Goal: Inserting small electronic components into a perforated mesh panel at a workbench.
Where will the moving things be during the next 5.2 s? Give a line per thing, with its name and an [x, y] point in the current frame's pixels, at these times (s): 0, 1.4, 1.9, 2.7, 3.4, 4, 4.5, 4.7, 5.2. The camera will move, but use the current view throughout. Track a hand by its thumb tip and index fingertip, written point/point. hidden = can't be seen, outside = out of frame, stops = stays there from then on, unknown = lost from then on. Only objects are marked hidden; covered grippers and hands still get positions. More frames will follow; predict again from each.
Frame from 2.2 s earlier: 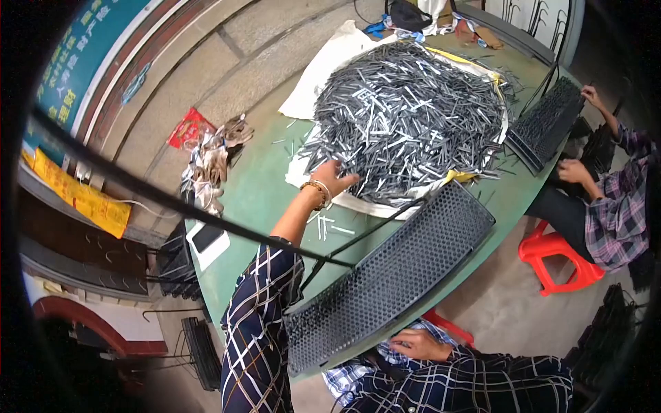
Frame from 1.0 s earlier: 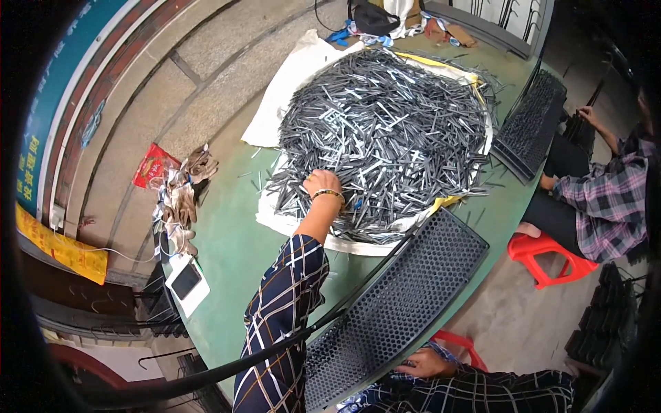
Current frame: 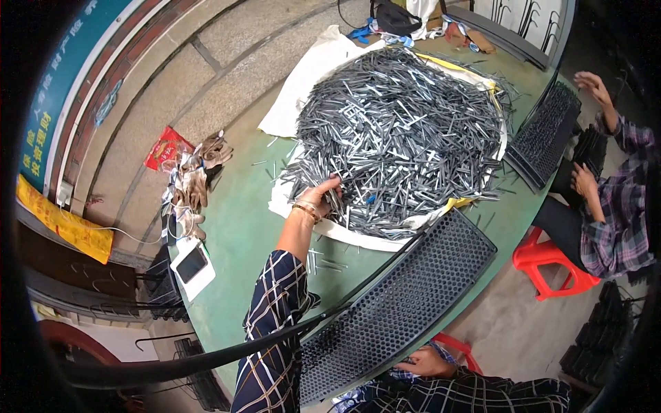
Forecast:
bundle of thin metal pins: [324, 180] [208, 256] [235, 373] [246, 381] [243, 383] [259, 382] [271, 386] [267, 403] [308, 402]
single thin metal pin: hidden hidden hidden hidden hidden hidden [261, 412] [272, 390] [287, 374]
left hand: [338, 181]/[337, 179] [224, 250]/[224, 249] [244, 365]/[244, 366] [254, 375]/[256, 376] [251, 378]/[256, 379] [268, 384]/[268, 379] [281, 383]/[280, 381] [278, 397]/[282, 396] [326, 401]/[327, 397]
right hand: [398, 367]/[403, 359] [402, 376]/[401, 370] [394, 384]/[393, 382] [273, 389]/[273, 383] [252, 340]/[251, 333] [256, 411]/[252, 405] [260, 411]/[255, 408] [272, 384]/[267, 381] [292, 373]/[285, 369]

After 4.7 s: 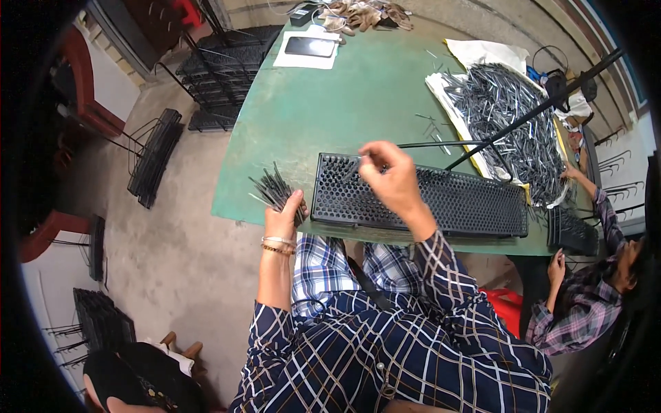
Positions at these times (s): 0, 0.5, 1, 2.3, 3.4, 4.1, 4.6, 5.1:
bundle of thin metal pins: [278, 193] [329, 223] [333, 224] [349, 227] [357, 234] [296, 222] [303, 222] [311, 225]
single thin metal pin: [351, 169] [363, 173] [366, 174] hidden hidden hidden hidden hidden
single thin metal pin: hidden hidden hidden hidden hidden hidden [314, 213] [334, 178]
left hand: [303, 194]/[302, 198] [354, 234]/[352, 232] [355, 236]/[353, 230] [366, 239]/[369, 231] [370, 254]/[367, 255] [314, 229]/[314, 216] [321, 231]/[325, 223] [330, 231]/[334, 225]
right hand: [363, 162]/[361, 156] [370, 175]/[369, 167] [373, 174]/[370, 166] [380, 188]/[376, 187] [354, 210]/[352, 205] [327, 174]/[329, 167] [322, 200]/[321, 195] [340, 172]/[341, 168]

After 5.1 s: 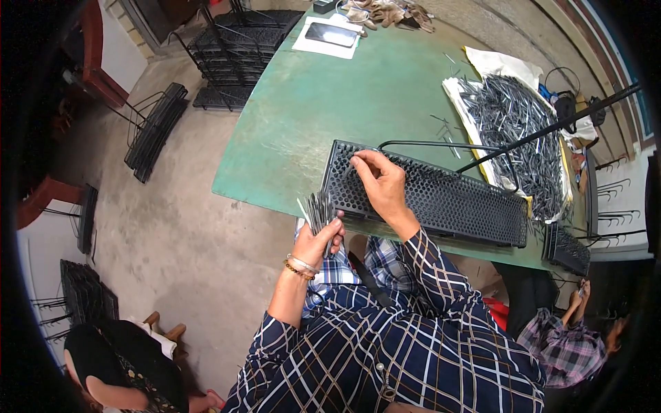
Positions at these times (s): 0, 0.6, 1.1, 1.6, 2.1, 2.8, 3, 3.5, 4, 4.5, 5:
bundle of thin metal pins: [319, 213] [312, 209] [312, 209] [323, 218] [326, 218] [329, 220] [329, 220] [331, 220] [331, 221] [333, 222] [356, 224]
single thin metal pin: hidden [340, 206] [345, 187] [352, 171] [350, 170] hidden hidden hidden hidden hidden hidden
left hand: [338, 221]/[342, 215] [335, 214]/[335, 209] [334, 217]/[331, 209] [344, 227]/[344, 219] [347, 227]/[348, 220] [347, 227]/[348, 221] [348, 229]/[349, 222] [350, 229]/[351, 222] [350, 230]/[352, 224] [353, 231]/[356, 224] [373, 239]/[374, 239]
right hand: [356, 162]/[357, 158] [345, 192]/[345, 190] [360, 180]/[359, 180] [359, 167]/[360, 164] [356, 166]/[358, 160] [347, 173]/[350, 167] [350, 173]/[353, 167] [350, 178]/[352, 173] [346, 170]/[347, 164] [346, 179]/[344, 172] [369, 203]/[367, 205]

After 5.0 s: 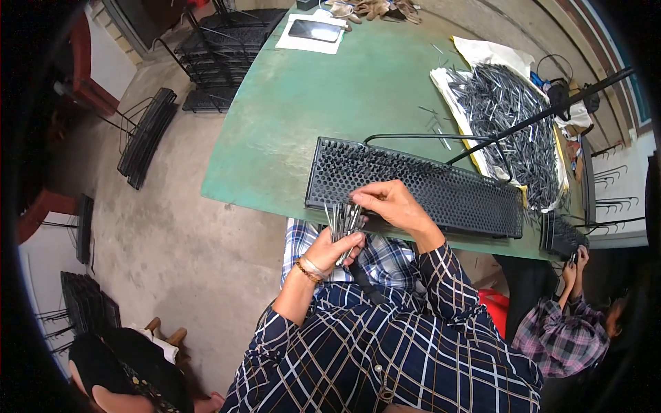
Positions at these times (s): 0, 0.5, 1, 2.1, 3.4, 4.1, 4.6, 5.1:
bundle of thin metal pins: [344, 222] [333, 221] [332, 223] [340, 220] [329, 218] [326, 219] stops
left hand: [362, 237]/[364, 237] [349, 230]/[353, 218] [348, 233]/[350, 225] [354, 233]/[351, 232] [344, 228]/[345, 221] [342, 230]/[344, 223] stops
right hand: [356, 199]/[355, 202] [357, 163]/[355, 158] [350, 165]/[350, 157] [342, 184]/[341, 177] [348, 177]/[352, 171] [348, 176]/[349, 168] [350, 173]/[353, 168] [342, 187]/[344, 182]

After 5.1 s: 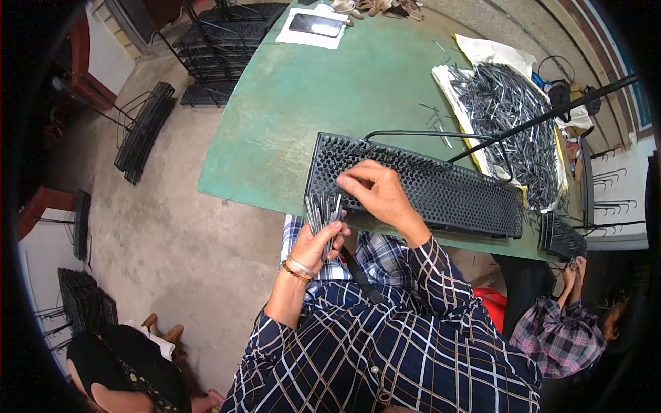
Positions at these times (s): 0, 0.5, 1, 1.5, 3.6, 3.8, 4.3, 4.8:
bundle of thin metal pins: [323, 214] [329, 213] [326, 214] [312, 212] [301, 215] stops
single thin metal pin: [338, 202] [355, 173] [357, 166] hidden hidden hidden hidden hidden
left hand: [338, 223]/[342, 221] [343, 224]/[348, 228] [340, 223]/[345, 226] [330, 216]/[333, 215] [321, 221]/[324, 216] stops
right hand: [343, 183]/[345, 178] [369, 162]/[366, 158] [364, 164]/[364, 158] [338, 198]/[341, 193] [325, 172]/[323, 164] [329, 170]/[328, 161] [321, 173]/[319, 163] [322, 170]/[323, 164]

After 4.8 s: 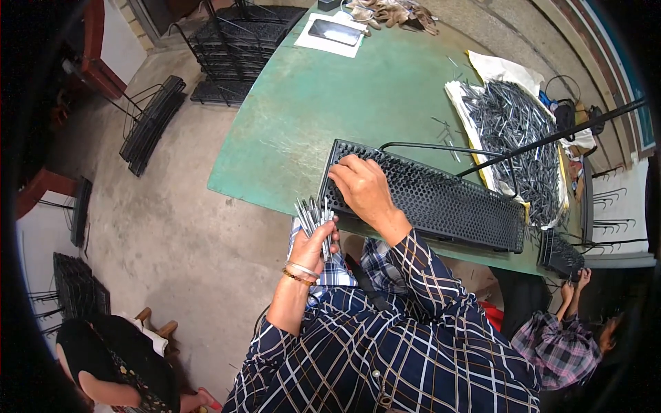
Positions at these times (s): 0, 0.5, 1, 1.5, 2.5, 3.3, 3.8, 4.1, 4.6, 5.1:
single thin metal pin: hidden hidden hidden hidden hidden [339, 207] [359, 183] [333, 241] [348, 232] [364, 175]
left hand: [331, 223]/[336, 221] [332, 222]/[334, 219] [335, 227]/[338, 227] [339, 226]/[341, 227] [338, 224]/[341, 222] [340, 224]/[342, 222] [339, 225]/[344, 224] [328, 217]/[333, 215] [345, 224]/[350, 222] [348, 226]/[348, 225]
right hand: [336, 177]/[337, 171] [330, 201]/[333, 196] [358, 169]/[356, 169] [353, 172]/[355, 164] [362, 177]/[360, 171] [344, 195]/[344, 188] [368, 173]/[366, 174] [340, 244]/[338, 232] [354, 214]/[351, 210] [370, 174]/[373, 168]

